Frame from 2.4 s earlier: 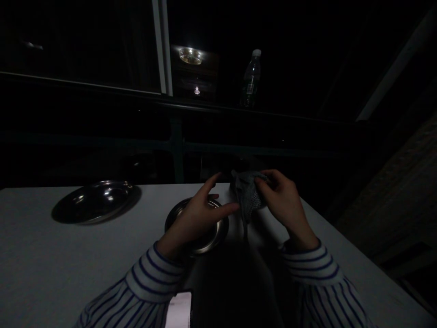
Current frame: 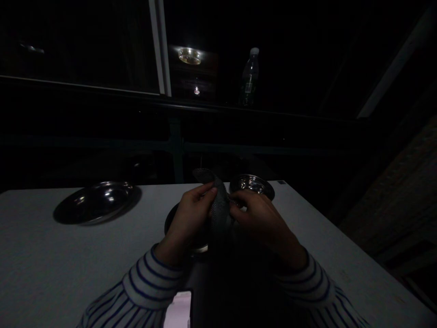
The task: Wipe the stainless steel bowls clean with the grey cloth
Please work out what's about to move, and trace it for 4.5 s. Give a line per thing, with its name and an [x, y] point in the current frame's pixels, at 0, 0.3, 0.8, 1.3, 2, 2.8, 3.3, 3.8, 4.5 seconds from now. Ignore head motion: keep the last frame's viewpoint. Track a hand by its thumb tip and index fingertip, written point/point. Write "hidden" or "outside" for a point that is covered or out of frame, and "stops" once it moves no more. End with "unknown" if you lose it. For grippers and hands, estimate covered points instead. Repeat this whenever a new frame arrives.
grey cloth: [219, 205] [220, 214] [218, 206] [217, 201] [227, 214] [207, 219] [218, 214] [221, 194] [238, 207]
left hand: [218, 189]/[220, 184] [196, 178]/[195, 175] [180, 177]/[177, 177] [181, 186]/[181, 186] [214, 212]/[217, 214] [209, 198]/[215, 198] [215, 195]/[219, 194] [209, 196]/[211, 189] [164, 219]/[161, 231]
right hand: [232, 203]/[226, 201] [252, 190]/[242, 189] [265, 184]/[258, 178] [261, 190]/[256, 188] [255, 179]/[251, 171] [231, 207]/[227, 185] [234, 195]/[233, 197] [246, 182]/[243, 173] [248, 198]/[249, 196]

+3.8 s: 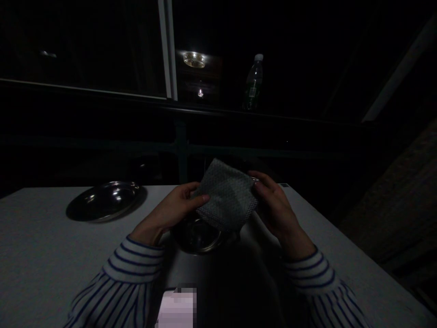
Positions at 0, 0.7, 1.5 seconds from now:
grey cloth: [225, 195] [241, 209] [216, 218]
stainless steel bowl: [201, 231] [201, 231] [186, 225]
left hand: [213, 197]/[215, 190] [170, 218]/[167, 229] [167, 228]/[165, 213]
right hand: [249, 184]/[246, 176] [251, 200]/[252, 197] [220, 229]/[221, 222]

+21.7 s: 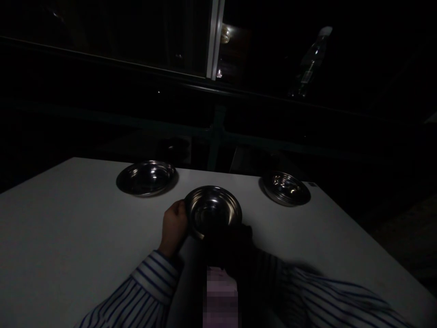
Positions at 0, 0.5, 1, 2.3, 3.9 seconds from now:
grey cloth: hidden hidden [216, 219] [218, 244] hidden

